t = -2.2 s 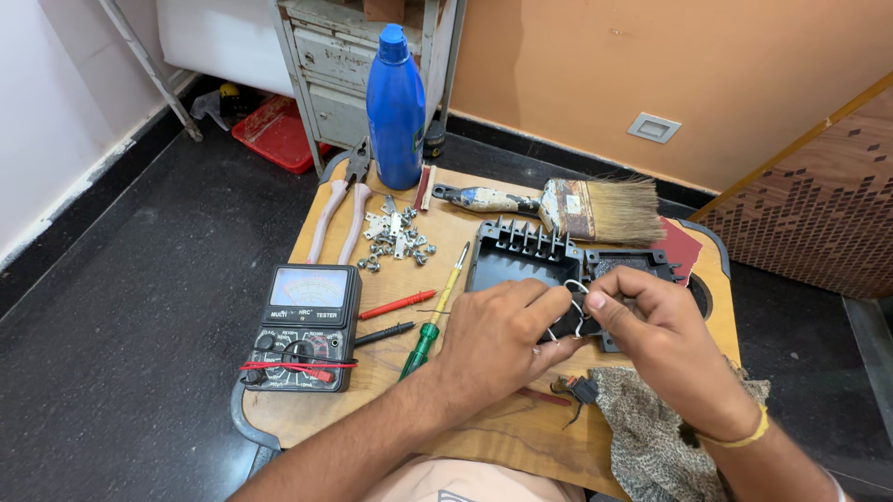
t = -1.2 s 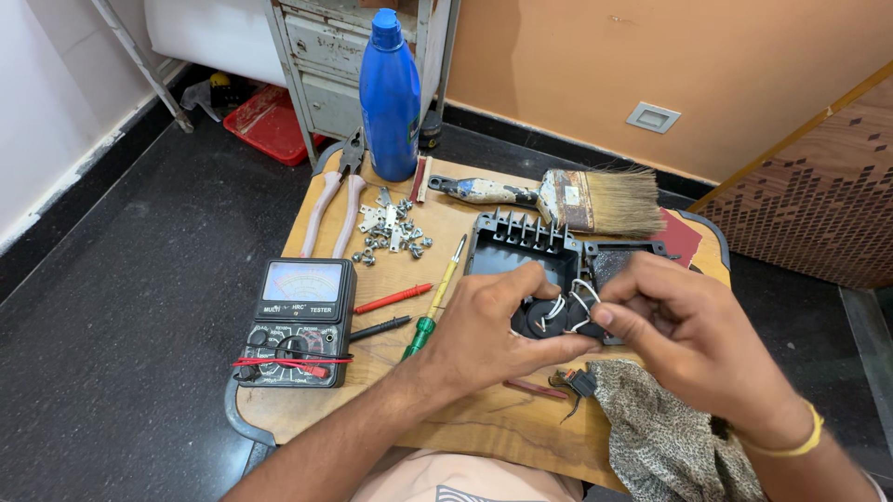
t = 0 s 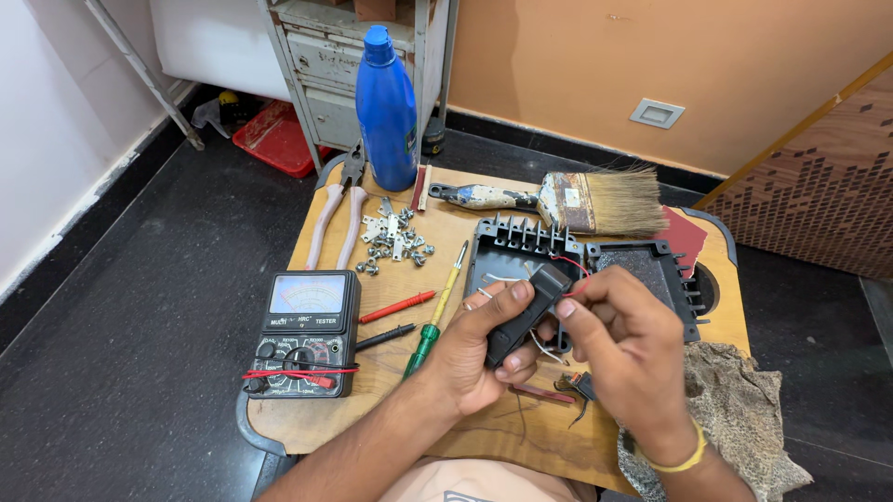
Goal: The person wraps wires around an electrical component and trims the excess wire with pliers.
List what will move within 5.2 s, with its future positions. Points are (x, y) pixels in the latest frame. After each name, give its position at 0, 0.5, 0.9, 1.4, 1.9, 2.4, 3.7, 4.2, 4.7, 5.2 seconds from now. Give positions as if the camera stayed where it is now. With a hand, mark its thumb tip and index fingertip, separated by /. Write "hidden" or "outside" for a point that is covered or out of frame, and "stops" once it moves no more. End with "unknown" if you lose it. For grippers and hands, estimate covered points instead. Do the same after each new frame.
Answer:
black electrical component with wires: (526, 314) (521, 316) (514, 311) (508, 305) (500, 309) (530, 339) (361, 185) (406, 184) (415, 226) (448, 302)
pliers with pale pink handles: (345, 199) (345, 199) (345, 199) (345, 199) (345, 199) (345, 199) (345, 199) (460, 193) (504, 224) (590, 318)
left hand: (516, 285)/(537, 305) (524, 298)/(518, 299) (519, 306)/(515, 312) (524, 318)/(521, 295) (525, 337)/(495, 288) (556, 375)/(520, 312) (375, 166)/(370, 167) (411, 159)/(411, 163) (401, 215)/(428, 194) (463, 315)/(459, 272)
right hand: (563, 306)/(566, 309) (561, 312)/(557, 328) (560, 316)/(553, 330) (580, 335)/(593, 353) (574, 287)/(565, 305) (608, 243)/(585, 265) (441, 222)/(464, 236) (460, 212)/(487, 222) (525, 274)/(510, 256) (592, 382)/(568, 297)

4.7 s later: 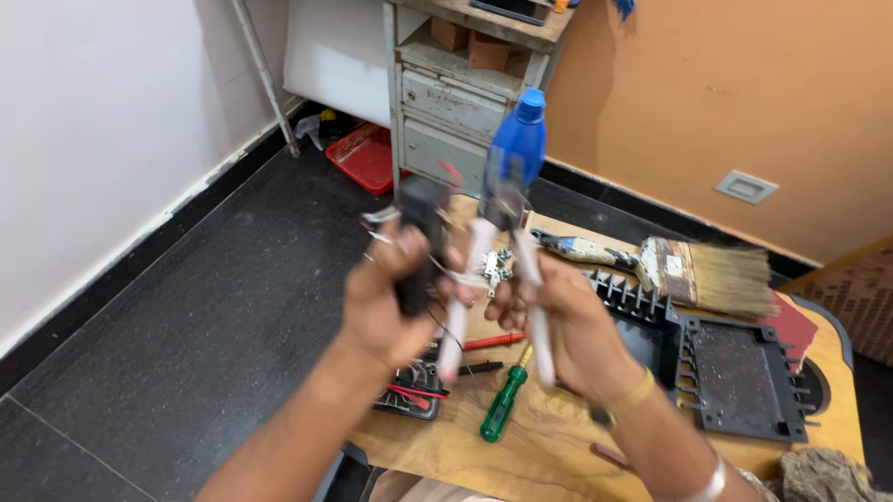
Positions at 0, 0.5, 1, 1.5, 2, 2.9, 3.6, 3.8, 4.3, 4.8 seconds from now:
black electrical component with wires: (419, 248) (452, 320) (458, 310) (461, 304) (468, 305) (532, 335) (457, 278) (459, 283) (472, 299) (477, 297)
pliers with pale pink handles: (502, 248) (581, 334) (661, 317) (688, 328) (672, 332) (610, 344) (689, 354) (736, 344) (711, 316) (695, 316)
left hand: (406, 238)/(431, 217) (465, 332)/(461, 290) (475, 315)/(460, 280) (481, 334)/(468, 284) (494, 339)/(476, 283) (563, 357)/(517, 304) (464, 275)/(451, 243) (466, 281)/(461, 247) (493, 307)/(478, 270) (496, 307)/(481, 268)
right hand: (524, 291)/(509, 273) (591, 395)/(566, 313) (631, 346)/(613, 312) (686, 342)/(661, 297) (668, 350)/(661, 310) (567, 373)/(528, 330) (641, 378)/(622, 335) (684, 354)/(665, 295) (694, 342)/(691, 271) (686, 338)/(700, 296)

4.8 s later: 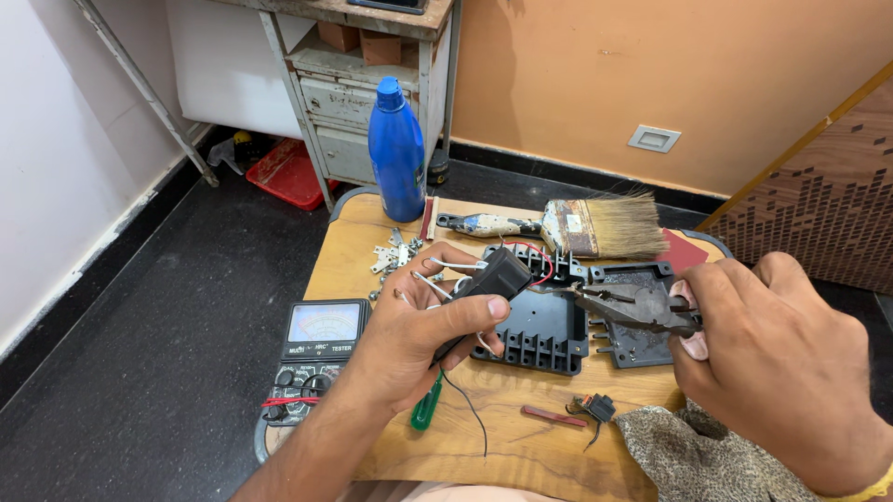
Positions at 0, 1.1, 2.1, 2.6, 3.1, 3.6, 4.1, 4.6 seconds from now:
black electrical component with wires: (477, 298) (474, 300) (495, 316) (493, 314) (483, 307) (477, 320) (480, 316) (484, 317)
pliers with pale pink handles: (687, 314) (676, 303) (682, 314) (681, 327) (671, 322) (711, 303) (699, 307) (683, 317)
left hand: (496, 308)/(481, 270) (502, 315)/(480, 282) (520, 342)/(498, 302) (514, 332)/(498, 292) (497, 314)/(481, 278) (491, 323)/(480, 292) (495, 326)/(481, 287) (504, 335)/(488, 301)
right hand: (688, 336)/(701, 294) (670, 316)/(685, 268) (688, 327)/(687, 279) (674, 324)/(686, 296) (667, 332)/(679, 282) (711, 308)/(719, 263) (715, 324)/(721, 281) (685, 327)/(698, 305)

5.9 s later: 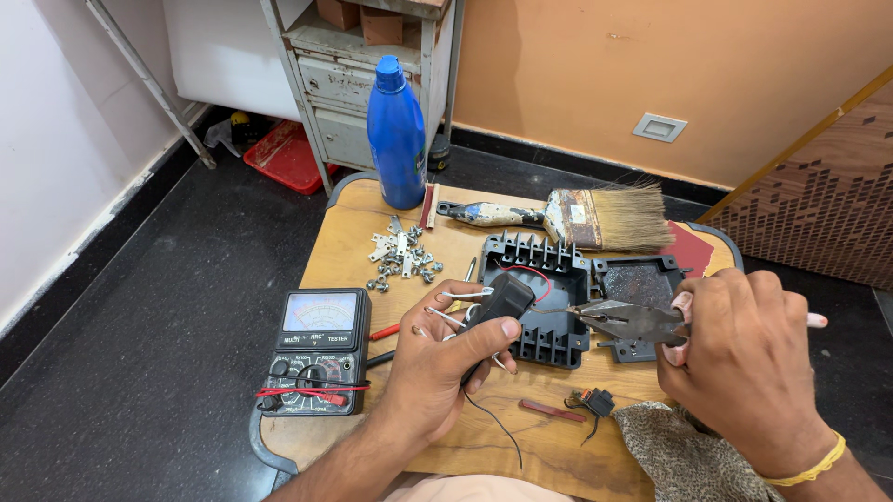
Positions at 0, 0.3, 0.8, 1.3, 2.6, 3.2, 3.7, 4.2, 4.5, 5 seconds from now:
black electrical component with wires: (491, 323) (496, 326) (488, 320) (494, 316) (508, 323) (509, 329) (506, 329) (509, 332) (516, 330) (500, 326)
pliers with pale pink handles: (682, 329) (680, 336) (659, 343) (652, 350) (661, 351) (642, 340) (662, 342) (664, 344) (652, 347) (664, 345)
left hand: (507, 328)/(492, 297) (508, 330)/(492, 300) (513, 328)/(484, 316) (519, 326)/(489, 315) (533, 339)/(504, 319) (535, 339)/(510, 321) (519, 329)/(499, 313) (525, 336)/(502, 312) (536, 340)/(515, 322) (513, 321)/(493, 310)
right hand: (671, 344)/(687, 296) (676, 345)/(683, 313) (646, 352)/(664, 330) (640, 357)/(655, 332) (660, 359)/(668, 321) (634, 349)/(646, 316) (657, 351)/(670, 315) (658, 355)/(669, 320) (646, 357)/(659, 324) (654, 362)/(670, 313)

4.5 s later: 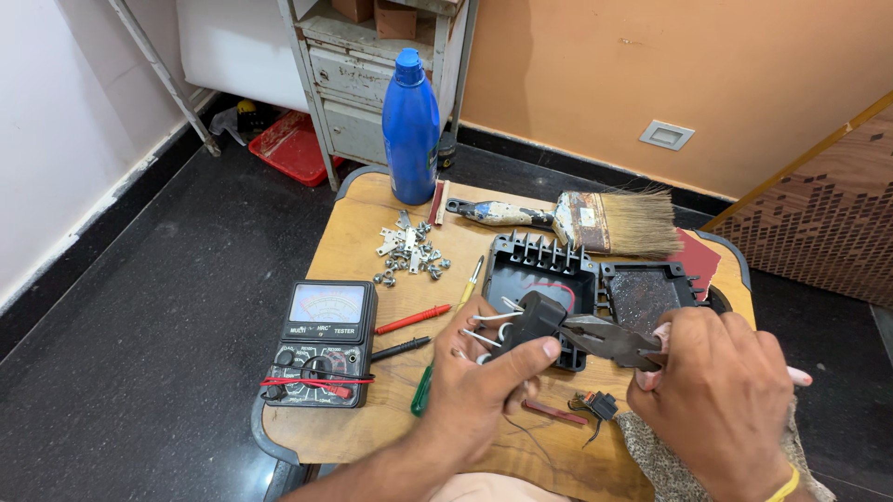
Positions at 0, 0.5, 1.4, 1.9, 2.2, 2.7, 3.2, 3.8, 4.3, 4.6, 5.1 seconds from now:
black electrical component with wires: (526, 332) (510, 327) (523, 338) (504, 330) (512, 333) (524, 323) (533, 335) (544, 362) (555, 381) stops
pliers with pale pink handles: (659, 354) (670, 353) (648, 360) (666, 357) (667, 354) (666, 356) (647, 351) (735, 302) (707, 303) (706, 306) (701, 314)
left hand: (547, 342)/(525, 323) (524, 322)/(502, 310) (542, 339)/(519, 327) (519, 323)/(499, 312) (527, 331)/(505, 316) (539, 327)/(513, 311) (548, 348)/(529, 321) (572, 415)/(540, 346) (584, 434)/(555, 370) (586, 429)/(554, 373) (585, 419)/(561, 378)
right hand: (652, 364)/(668, 332) (659, 369)/(678, 321) (637, 372)/(656, 342) (656, 369)/(676, 330) (657, 370)/(677, 332) (659, 364)/(674, 338) (638, 360)/(647, 322) (745, 305)/(741, 251) (715, 296)/(711, 247) (716, 302)/(716, 256) (692, 304)/(717, 274)

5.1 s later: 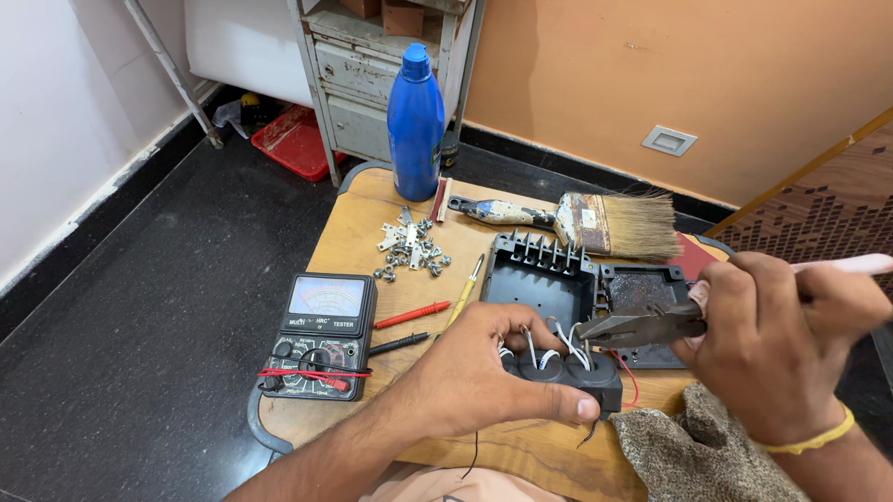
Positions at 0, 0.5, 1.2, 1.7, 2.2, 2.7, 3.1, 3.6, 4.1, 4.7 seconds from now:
black electrical component with wires: (561, 376) (546, 384) (585, 445) (587, 443) (541, 318) (539, 299) (542, 297) (559, 290) (579, 278) (558, 314)
pliers with pale pink handles: (702, 317) (676, 316) (681, 340) (682, 347) (728, 342) (637, 417) (624, 410) (643, 385) (695, 372) (710, 394)
left hand: (586, 416)/(562, 376) (561, 421)/(537, 378) (570, 447)/(563, 446) (583, 439)/(570, 440) (545, 356)/(544, 313) (526, 320)/(543, 297) (532, 313)/(550, 296) (528, 349)/(559, 280) (549, 307)/(530, 261) (581, 339)/(587, 309)
right hand: (693, 307)/(719, 277) (661, 287)/(692, 277) (681, 367)/(683, 362) (687, 386)/(682, 389) (712, 340)/(705, 290) (643, 460)/(598, 423) (606, 447)/(577, 430) (618, 409)/(627, 407) (671, 396)/(676, 375) (698, 436)/(715, 426)

